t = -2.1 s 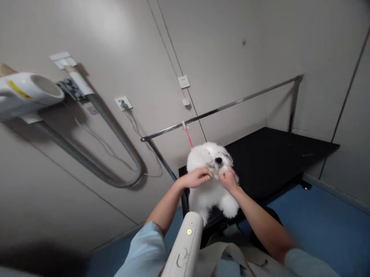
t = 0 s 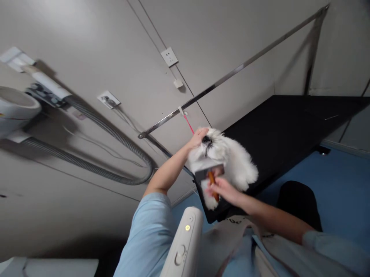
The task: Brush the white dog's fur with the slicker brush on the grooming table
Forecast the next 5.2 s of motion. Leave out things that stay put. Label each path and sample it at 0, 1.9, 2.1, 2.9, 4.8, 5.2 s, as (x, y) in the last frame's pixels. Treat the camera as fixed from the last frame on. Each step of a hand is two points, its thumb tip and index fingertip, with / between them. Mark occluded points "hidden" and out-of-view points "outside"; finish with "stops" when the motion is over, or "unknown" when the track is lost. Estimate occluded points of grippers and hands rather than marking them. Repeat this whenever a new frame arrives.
slicker brush with wooden handle: (211, 177) (214, 166) (210, 181) (207, 162) (211, 167) (212, 161)
right hand: (206, 183)/(209, 184) (206, 177)/(213, 179) (206, 188)/(212, 191) (218, 174)/(218, 176) (220, 159)/(223, 162) (217, 157)/(222, 157)

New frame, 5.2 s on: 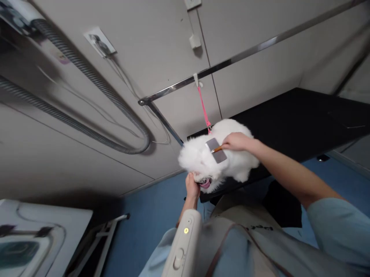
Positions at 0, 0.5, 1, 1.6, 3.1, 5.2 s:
slicker brush with wooden handle: (217, 150) (242, 146) (213, 175) (221, 163) (238, 163) (245, 173)
fluffy white dog: (219, 154) (220, 156) (221, 153) (223, 156) (226, 164) (230, 158)
left hand: (191, 171)/(194, 177) (185, 171)/(190, 175) (183, 169)/(188, 175) (192, 173)/(195, 179) (198, 186)/(201, 189) (213, 177)/(211, 174)
right hand: (224, 147)/(229, 148) (237, 152)/(241, 154) (230, 169)/(229, 171) (235, 156)/(235, 159) (241, 165)/(239, 165) (256, 180)/(253, 183)

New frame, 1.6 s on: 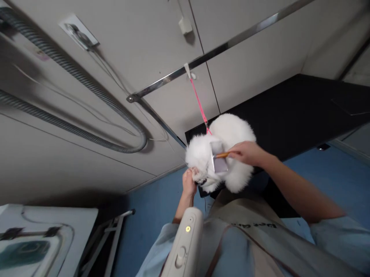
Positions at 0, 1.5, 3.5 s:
slicker brush with wooden handle: (220, 157) (237, 156) (245, 167)
fluffy white dog: (221, 150) (224, 158) (229, 153)
left hand: (190, 169)/(194, 175) (196, 182)/(201, 185) (211, 173)/(209, 169)
right hand: (234, 150)/(234, 152) (241, 157)/(239, 158) (255, 172)/(253, 176)

